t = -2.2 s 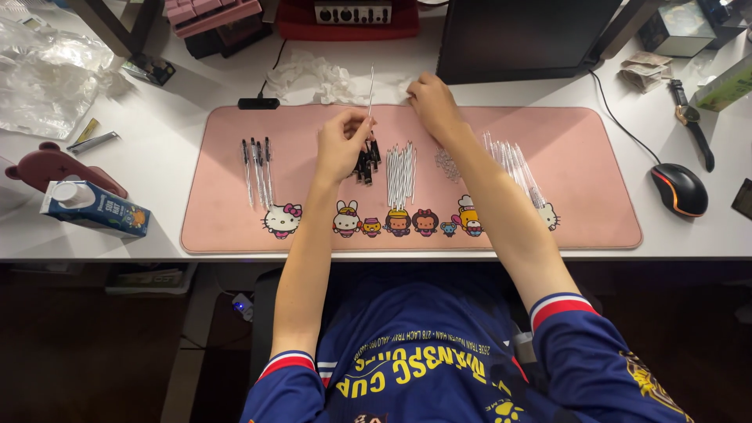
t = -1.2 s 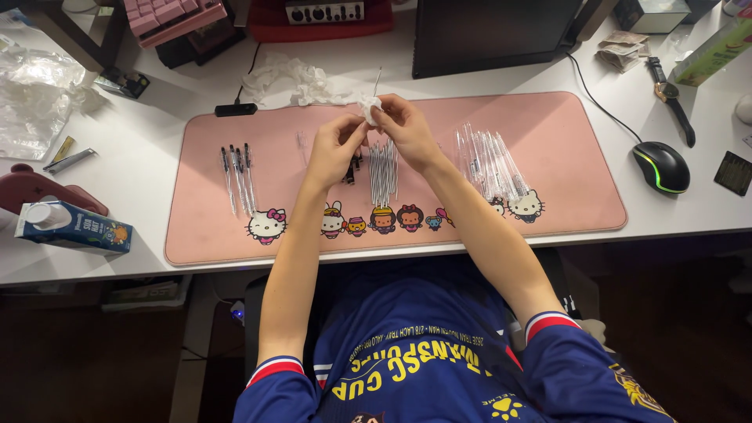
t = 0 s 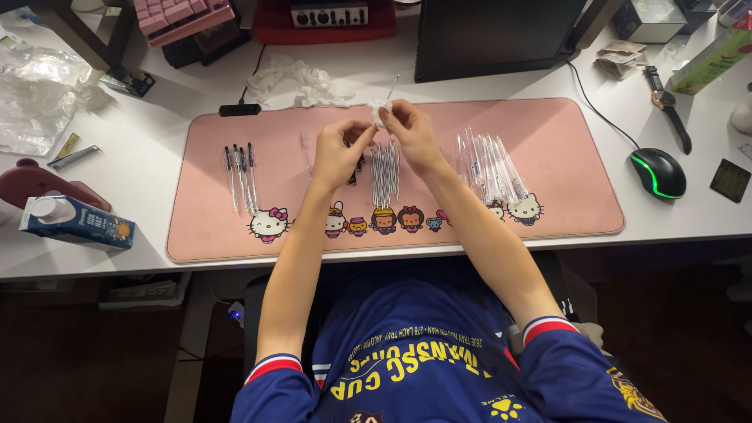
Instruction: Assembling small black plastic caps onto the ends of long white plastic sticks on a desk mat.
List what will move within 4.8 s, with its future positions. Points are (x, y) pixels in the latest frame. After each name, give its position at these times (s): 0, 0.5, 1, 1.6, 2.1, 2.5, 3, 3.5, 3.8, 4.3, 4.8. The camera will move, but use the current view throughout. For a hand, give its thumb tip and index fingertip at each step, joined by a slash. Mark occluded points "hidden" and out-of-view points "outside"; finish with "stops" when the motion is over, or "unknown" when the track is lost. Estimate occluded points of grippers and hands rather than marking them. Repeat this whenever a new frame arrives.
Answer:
white pen refill stick: (389, 96) (389, 114) (383, 112) (365, 123) (354, 120) (357, 122) (379, 103) (386, 99) (387, 101) (390, 109) (386, 118)
small crumpled white tissue: (381, 112) (393, 100) (397, 97) (380, 107) (383, 107) (398, 95) (377, 110) (380, 112) (381, 112) (390, 104) (395, 100)
left hand: (379, 129)/(377, 131) (383, 131)/(383, 134) (371, 124)/(373, 125) (379, 121)/(374, 109) (372, 115)/(369, 110) (344, 103)/(357, 108) (374, 120)/(377, 129) (380, 126)/(383, 131) (381, 127)/(384, 132) stops
right hand: (377, 110)/(375, 110) (394, 97)/(391, 100) (395, 96)/(393, 96) (381, 109)/(381, 112) (388, 102)/(386, 106) (402, 93)/(403, 99) (373, 114)/(371, 115) (377, 115)/(375, 118) (377, 112)/(375, 115) (388, 103)/(385, 106) (393, 99)/(390, 101)

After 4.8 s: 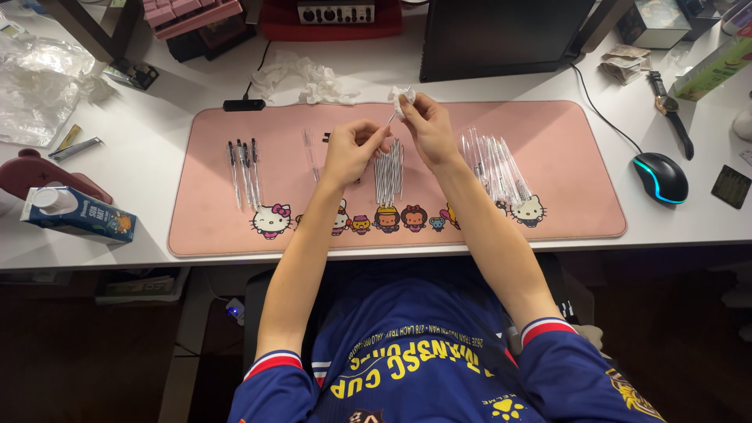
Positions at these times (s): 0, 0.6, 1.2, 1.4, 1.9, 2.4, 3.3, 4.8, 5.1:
white pen refill stick: (392, 116) (396, 114) (382, 100) (386, 97) (391, 118) (392, 108) (390, 118) (411, 117) (417, 116)
small crumpled white tissue: (402, 99) (411, 92) (418, 87) (390, 111) (399, 104) (424, 95) (410, 87) stops
clear plastic pen barrel: (311, 154) (311, 154) (311, 154) (311, 154) (311, 154) (311, 154) (311, 154) hidden (318, 120)
left hand: (391, 128)/(390, 134) (390, 131)/(389, 136) (379, 121)/(382, 127) (379, 121)/(384, 127) (389, 130)/(391, 136) (384, 128)/(387, 133) (387, 132)/(391, 137) (313, 135)/(297, 137) (322, 112)/(314, 117)
right hand: (399, 98)/(396, 99) (408, 90)/(405, 93) (418, 90)/(416, 95) (385, 107)/(382, 101) (399, 101)/(394, 105) (416, 95)/(426, 90) (394, 104)/(392, 100) (428, 88)/(422, 93) (433, 87)/(430, 86)

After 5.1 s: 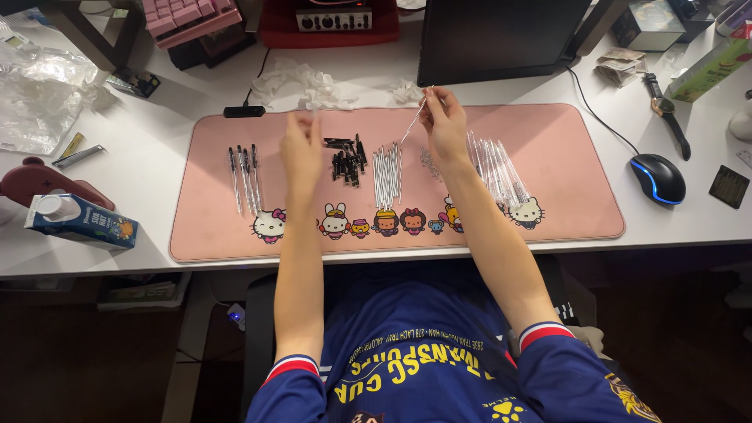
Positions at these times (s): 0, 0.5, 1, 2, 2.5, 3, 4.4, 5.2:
white pen refill stick: (414, 120) (426, 111) (417, 111) (390, 127) (377, 133) (372, 138) (339, 141) (309, 135)
clear plastic pen barrel: (315, 125) (369, 152) (373, 163) (371, 161) (369, 152) (368, 150) (339, 143) (309, 135)
left hand: (320, 117)/(312, 121) (378, 143)/(380, 140) (383, 148)/(392, 152) (382, 146)/(387, 140) (377, 138)/(382, 134) (377, 136)/(380, 132) (350, 120)/(347, 116) (308, 143)/(305, 142)
right hand: (429, 91)/(426, 90) (443, 85)/(444, 80) (446, 83)/(449, 80) (402, 101)/(404, 95) (389, 112)/(387, 108) (380, 120)/(379, 110) (387, 114)/(379, 104) (388, 114)/(380, 106)

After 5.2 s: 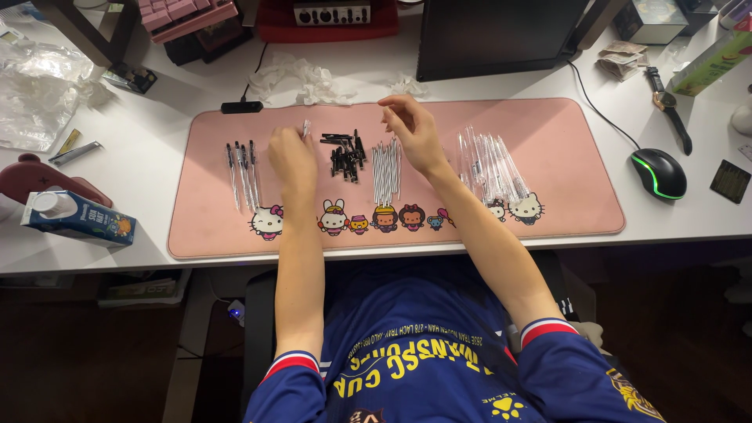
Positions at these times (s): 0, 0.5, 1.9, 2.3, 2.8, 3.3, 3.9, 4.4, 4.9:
small crumpled white tissue: (408, 86) (408, 86) (408, 86) (408, 86) (408, 86) (399, 90) (393, 92) (379, 92) (374, 105)
black pen cap: hidden hidden (353, 139) (356, 109) (337, 102) (351, 103) (357, 104) (360, 102) (370, 116)
left hand: (307, 139)/(303, 139) (325, 127)/(320, 126) (324, 117)/(325, 124) (359, 121)/(363, 121) (345, 111)/(347, 111) (353, 115)/(351, 116) (354, 116)/(357, 115) (357, 115)/(357, 111) (371, 121)/(368, 121)
right hand: (386, 109)/(379, 101) (370, 126)/(371, 114) (357, 150)/(360, 143) (363, 122)/(363, 121) (368, 113)/(374, 103) (399, 90)/(401, 89) (400, 97)/(395, 90) (383, 92)/(379, 85) (370, 108)/(371, 101)

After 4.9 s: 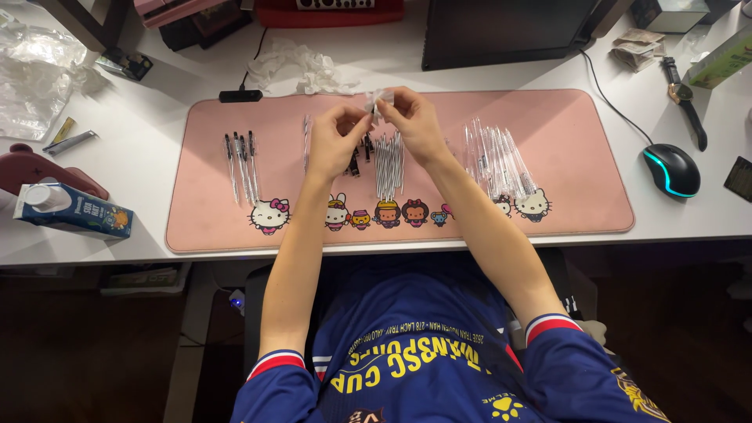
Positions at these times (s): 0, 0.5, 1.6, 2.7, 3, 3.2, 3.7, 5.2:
black pen cap: (374, 109) (375, 115) (373, 113) (348, 102) (351, 114) (368, 112) stops
left hand: (375, 115)/(371, 114) (381, 120)/(378, 119) (371, 114)/(370, 114) (334, 93)/(342, 94) (352, 102)/(354, 87) (366, 108)/(357, 89) (362, 108)/(368, 112) (371, 116)/(372, 121)
right hand: (374, 101)/(375, 93) (377, 101)/(378, 100) (371, 109)/(376, 109) (384, 97)/(386, 96) (386, 96)/(386, 95) (376, 102)/(378, 98) (377, 110)/(376, 100) (377, 107)/(381, 103)

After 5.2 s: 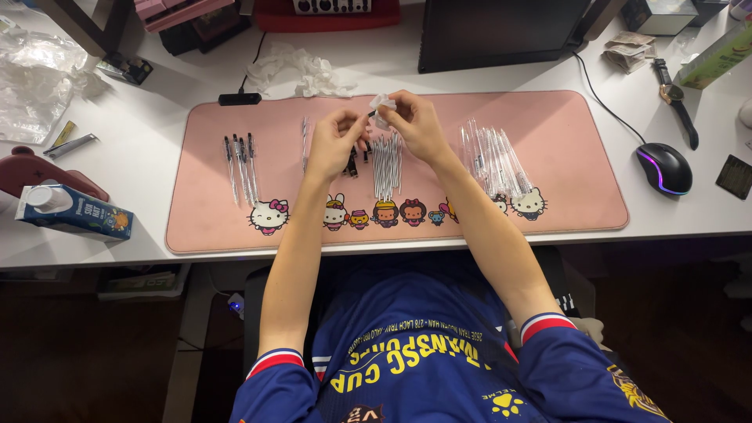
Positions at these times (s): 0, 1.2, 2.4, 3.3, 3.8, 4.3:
black pen cap: (370, 115) (374, 114) (374, 111) (376, 102) (375, 100) (374, 117)

